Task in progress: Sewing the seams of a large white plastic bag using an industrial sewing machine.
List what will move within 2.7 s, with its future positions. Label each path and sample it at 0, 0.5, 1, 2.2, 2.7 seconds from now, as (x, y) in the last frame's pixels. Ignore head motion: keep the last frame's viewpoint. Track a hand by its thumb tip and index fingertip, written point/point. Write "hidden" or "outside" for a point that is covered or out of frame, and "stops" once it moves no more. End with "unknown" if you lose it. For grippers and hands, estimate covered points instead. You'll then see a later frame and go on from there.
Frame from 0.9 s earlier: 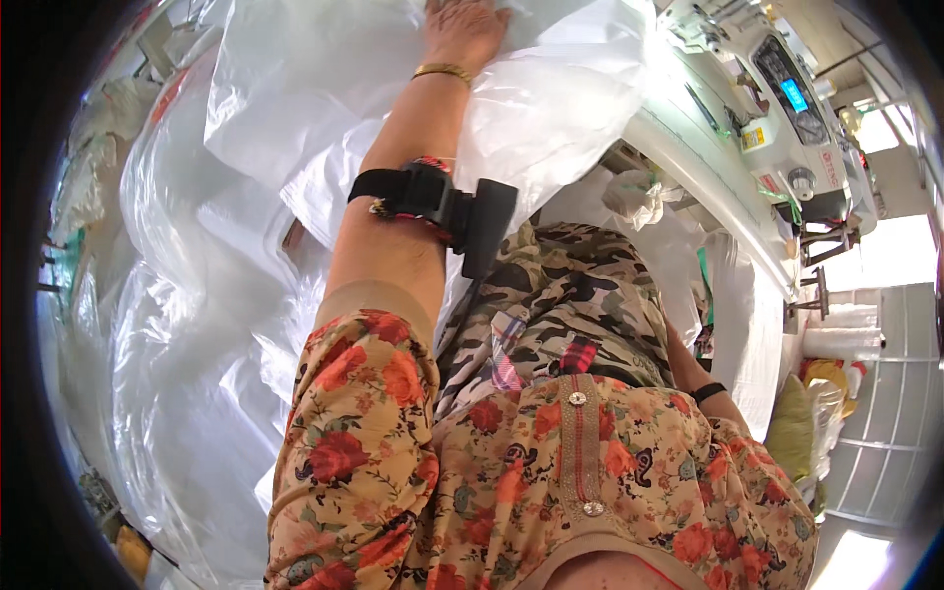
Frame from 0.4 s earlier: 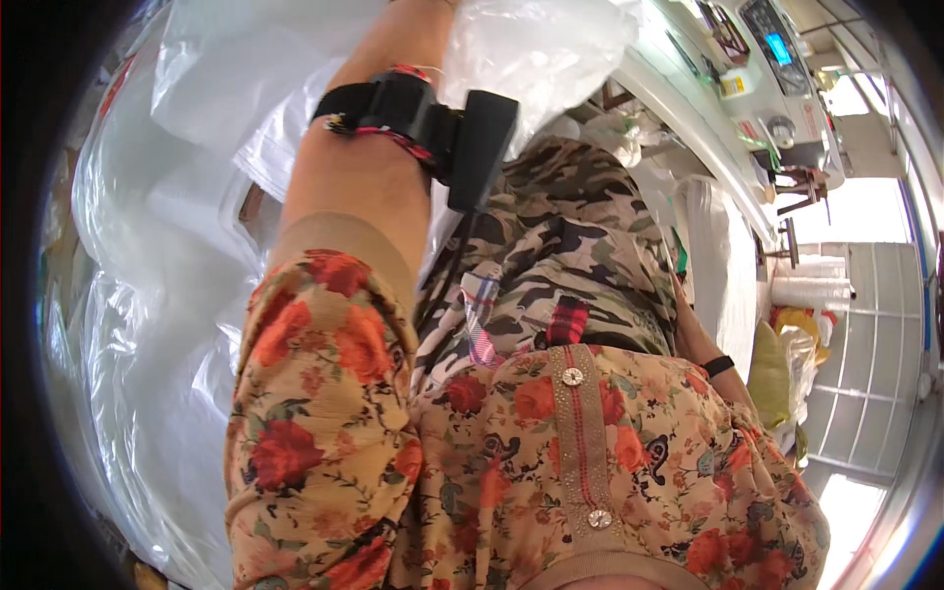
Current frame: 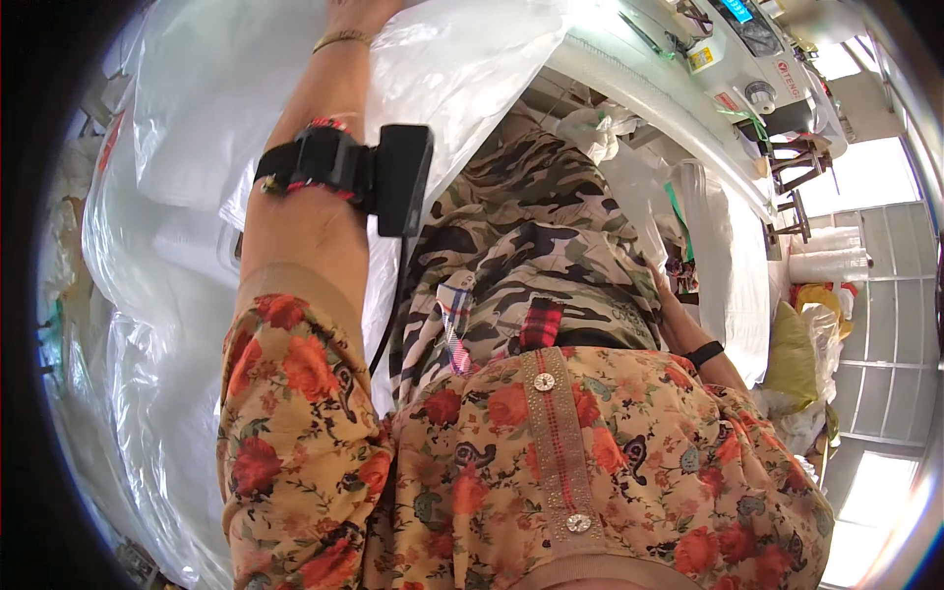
large white plastic bag: (376, 88) (332, 84) (339, 100) (297, 45) (356, 93)
left hand: outside outside outside (261, 10)/(257, 13) (273, 207)/(267, 200)
right hand: (663, 345)/(657, 329) (632, 310)/(626, 291) (598, 315)/(590, 295) (443, 121)/(441, 124) (571, 135)/(547, 166)

